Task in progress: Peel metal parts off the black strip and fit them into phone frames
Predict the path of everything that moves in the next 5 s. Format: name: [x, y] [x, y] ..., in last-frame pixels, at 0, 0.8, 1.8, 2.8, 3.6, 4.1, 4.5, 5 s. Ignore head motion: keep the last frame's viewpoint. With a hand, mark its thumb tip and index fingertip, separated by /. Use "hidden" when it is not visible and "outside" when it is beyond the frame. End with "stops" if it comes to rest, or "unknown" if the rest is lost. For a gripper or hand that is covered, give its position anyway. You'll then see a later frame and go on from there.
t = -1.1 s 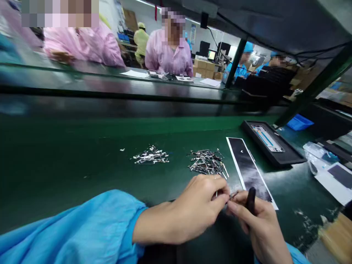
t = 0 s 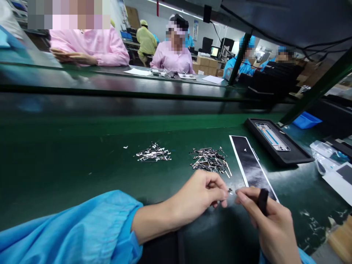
black tweezers: [262, 202] [287, 223] [302, 248] [310, 215] [306, 210] [312, 214] [310, 223] [308, 223]
small thin metal flex part: [230, 192] [252, 221] [267, 242] hidden hidden hidden [262, 212] [264, 215]
left hand: [231, 196]/[229, 200] [267, 242]/[253, 234] [265, 241]/[266, 255] [260, 219]/[260, 221] [260, 226]/[264, 219] [255, 220]/[265, 222] [259, 215]/[269, 219] [261, 218]/[270, 222]
right hand: [239, 194]/[234, 196] [258, 217]/[251, 219] [271, 239]/[267, 257] [290, 210]/[288, 211] [288, 202]/[287, 206] [297, 206]/[294, 206] [294, 214]/[292, 215] [292, 215]/[290, 216]

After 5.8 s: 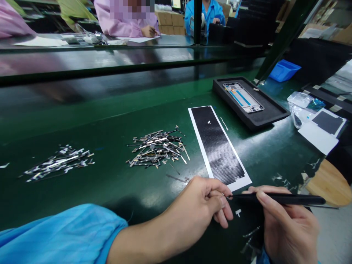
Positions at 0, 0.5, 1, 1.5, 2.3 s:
black tweezers: [279, 199] [283, 204] [290, 211] [283, 240] hidden
left hand: [224, 202]/[236, 204] [229, 204]/[235, 204] [229, 203]/[235, 208] [237, 203]/[240, 204] unknown
right hand: [259, 192]/[259, 193] [257, 198]/[259, 198] [255, 201]/[261, 200] [245, 224]/[244, 222] unknown

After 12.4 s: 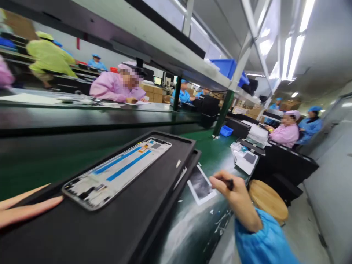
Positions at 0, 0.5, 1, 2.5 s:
black tweezers: [228, 183] [202, 201] [185, 195] [225, 185]
right hand: [210, 179]/[212, 189] [194, 203]/[200, 208] [180, 196]/[181, 201] [213, 188]/[215, 189]

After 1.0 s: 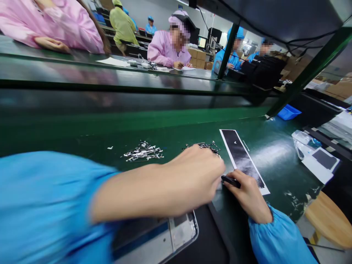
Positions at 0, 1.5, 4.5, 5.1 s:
black tweezers: [231, 181] [291, 192] [290, 206] [296, 198]
left hand: [216, 177]/[216, 183] [229, 189]/[231, 190] [253, 197]/[252, 206] [236, 211]/[246, 208]
right hand: [225, 180]/[226, 185] [270, 188]/[270, 188] [289, 199]/[283, 209] [278, 192]/[274, 194]

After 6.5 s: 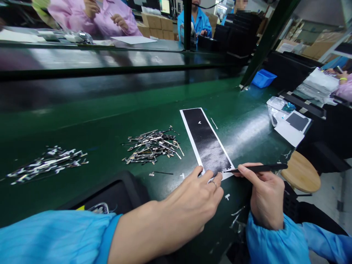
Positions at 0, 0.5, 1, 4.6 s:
black tweezers: [259, 169] [264, 190] [252, 192] hidden
left hand: [208, 214]/[218, 193] [212, 193]/[214, 206] [208, 197]/[214, 203] unknown
right hand: [240, 166]/[240, 167] [245, 184]/[245, 183] [233, 189]/[234, 189] unknown

